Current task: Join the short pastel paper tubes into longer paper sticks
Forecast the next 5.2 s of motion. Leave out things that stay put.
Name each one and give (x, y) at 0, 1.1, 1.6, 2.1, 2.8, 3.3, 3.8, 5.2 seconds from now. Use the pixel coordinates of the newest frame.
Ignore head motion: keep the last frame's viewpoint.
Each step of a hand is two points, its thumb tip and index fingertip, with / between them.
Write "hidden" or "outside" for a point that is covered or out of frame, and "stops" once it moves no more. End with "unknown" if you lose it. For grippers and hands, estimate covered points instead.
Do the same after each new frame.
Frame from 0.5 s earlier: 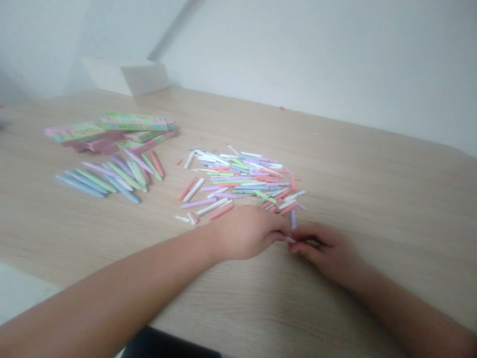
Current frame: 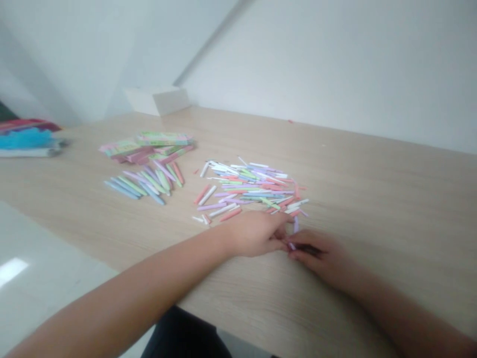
long purple tube: hidden hidden (287, 183) (292, 198) (301, 224) (302, 228) (310, 230) (298, 252)
small thin purple piece: (292, 246) (295, 236) (298, 238) (296, 253) (305, 251) (308, 251) (317, 242) hidden
left hand: (286, 246)/(296, 223) (294, 198)/(294, 192) (282, 186)/(284, 171) unknown
right hand: (292, 254)/(285, 246) (292, 242)/(291, 237) (294, 244)/(291, 236) (294, 260)/(289, 254) (303, 259)/(298, 250) (306, 258)/(304, 249) (314, 245)/(313, 234) (311, 241)/(305, 234)

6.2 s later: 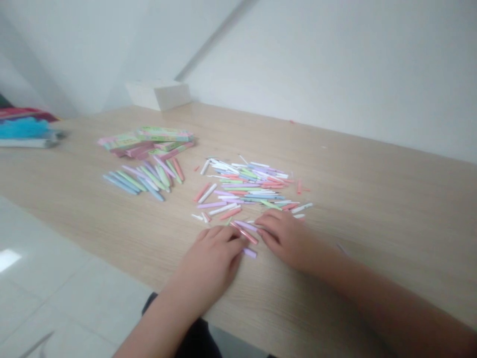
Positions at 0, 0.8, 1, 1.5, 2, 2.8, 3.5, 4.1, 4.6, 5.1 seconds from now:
long purple tube: (250, 253) (245, 242) stops
tapered purple tube: (247, 226) (303, 235) (315, 231) (308, 234) (307, 234) (331, 218) (292, 167) hidden hidden hidden
left hand: (242, 252)/(254, 244) (237, 228)/(244, 215) (252, 203)/(252, 203) (259, 204)/(262, 206) (267, 224)/(261, 223) (267, 210)/(269, 207) (272, 208)/(269, 203) (275, 212)/(272, 202) (278, 225)/(273, 205) (275, 212)/(273, 203)
right hand: (262, 232)/(256, 231) (298, 236)/(293, 237) (309, 230)/(304, 231) (303, 233)/(298, 234) (301, 234)/(297, 234) (318, 216)/(317, 226) (280, 166)/(277, 168) (231, 162)/(231, 165) (232, 163)/(234, 164) (233, 162)/(236, 159)

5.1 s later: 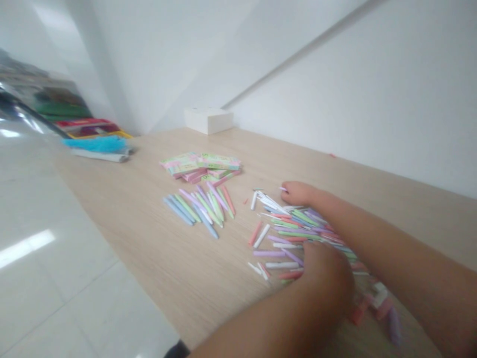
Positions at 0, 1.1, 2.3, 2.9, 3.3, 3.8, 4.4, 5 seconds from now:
tapered purple tube: hidden (474, 341) (474, 351) outside outside (474, 331) (452, 335) (450, 333)
thin white stick: hidden (397, 294) (387, 292) (388, 294) (391, 292) (376, 305) (386, 300) (386, 302)
left hand: (346, 278)/(335, 260) (451, 334)/(422, 327) (424, 325)/(406, 327) (422, 323)/(405, 325) (423, 323)/(406, 327) (385, 316)/(364, 312) (384, 304)/(370, 308) (386, 307)/(369, 310)
right hand: (279, 196)/(282, 193) (433, 317)/(416, 311) (423, 319)/(411, 324) (430, 318)/(426, 339) (443, 311)/(439, 324) (426, 309)/(417, 317) (417, 315)/(403, 319) (415, 315)/(401, 317)

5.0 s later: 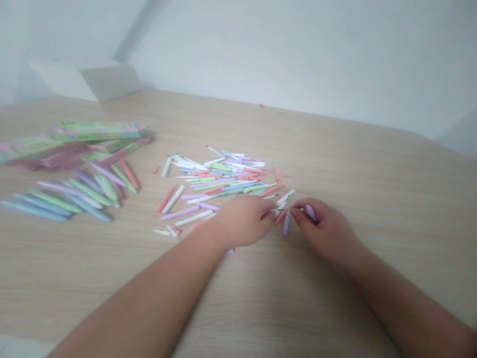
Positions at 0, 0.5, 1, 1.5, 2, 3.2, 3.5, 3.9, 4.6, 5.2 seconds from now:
long purple tube: (230, 251) (230, 251) (226, 253) (224, 253) (240, 260) (223, 262) (224, 264) (229, 265) (236, 263) (241, 262)
tapered purple tube: (311, 212) (296, 215) (306, 211) (296, 229) (281, 246) (289, 240) (283, 244) (269, 251) (265, 254) (267, 255)
thin white stick: (277, 210) (277, 212) (266, 207) (256, 238) (256, 250) (245, 254) (247, 255) (247, 259) hidden hidden
left hand: (274, 213)/(268, 221) (272, 210)/(278, 217) (226, 249)/(228, 240) (226, 255)/(235, 244) (238, 262)/(246, 253) (234, 261)/(242, 255) (234, 262)/(237, 261) (240, 265)/(240, 268) (237, 270)/(243, 267) (243, 271)/(249, 267)
right hand: (294, 210)/(288, 215) (283, 216)/(279, 221) (290, 210)/(285, 217) (283, 232)/(279, 234) (272, 247)/(267, 249) (287, 246)/(283, 242) (281, 249)/(276, 243) (269, 258)/(263, 253) (264, 259)/(259, 257) (268, 263)/(262, 255)

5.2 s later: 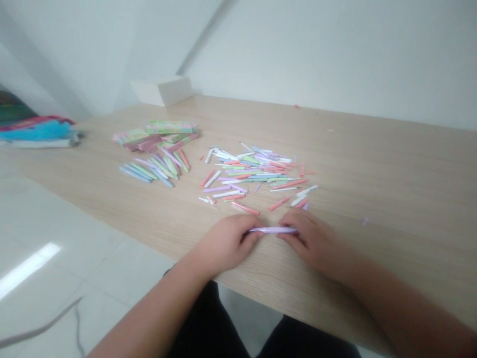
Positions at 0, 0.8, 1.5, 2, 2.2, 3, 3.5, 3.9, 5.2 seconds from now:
long purple tube: (259, 230) (263, 230) (267, 230) (179, 190) (181, 182) (167, 191) stops
tapered purple tube: (282, 230) (283, 231) (274, 229) (185, 187) (187, 181) (182, 184) stops
pile of pastel tubes: (256, 174) (256, 174) (256, 174) (256, 174) (256, 174) (260, 174) (256, 178) (267, 182) (267, 187)
left hand: (260, 234)/(265, 235) (260, 234)/(263, 234) (261, 231)/(262, 229) (170, 194)/(178, 191) (171, 187)/(179, 183) (252, 169)/(247, 163) (253, 167)/(249, 161) (268, 178)/(262, 170) (276, 191)/(274, 181)

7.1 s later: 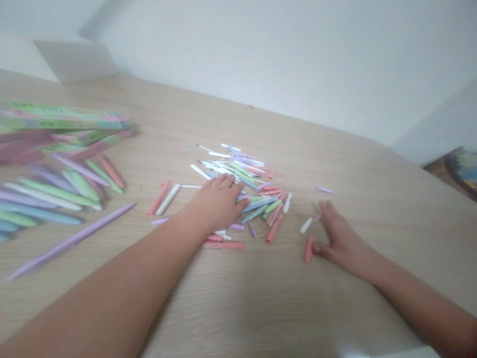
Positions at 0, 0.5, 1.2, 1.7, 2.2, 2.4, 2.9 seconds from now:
pile of pastel tubes: (246, 189) (245, 187) (239, 183) (236, 182) (227, 180) stops
short white tube: (306, 226) (282, 200) (286, 209) (277, 205) (269, 201) stops
left hand: (248, 199)/(244, 185) (257, 206)/(253, 185) (265, 232)/(272, 206) (258, 215)/(262, 204) (264, 221)/(272, 195) (254, 209)/(255, 195) (246, 201)/(248, 200)
right hand: (310, 245)/(321, 205) (275, 203)/(278, 172) (309, 173)/(305, 172) unknown

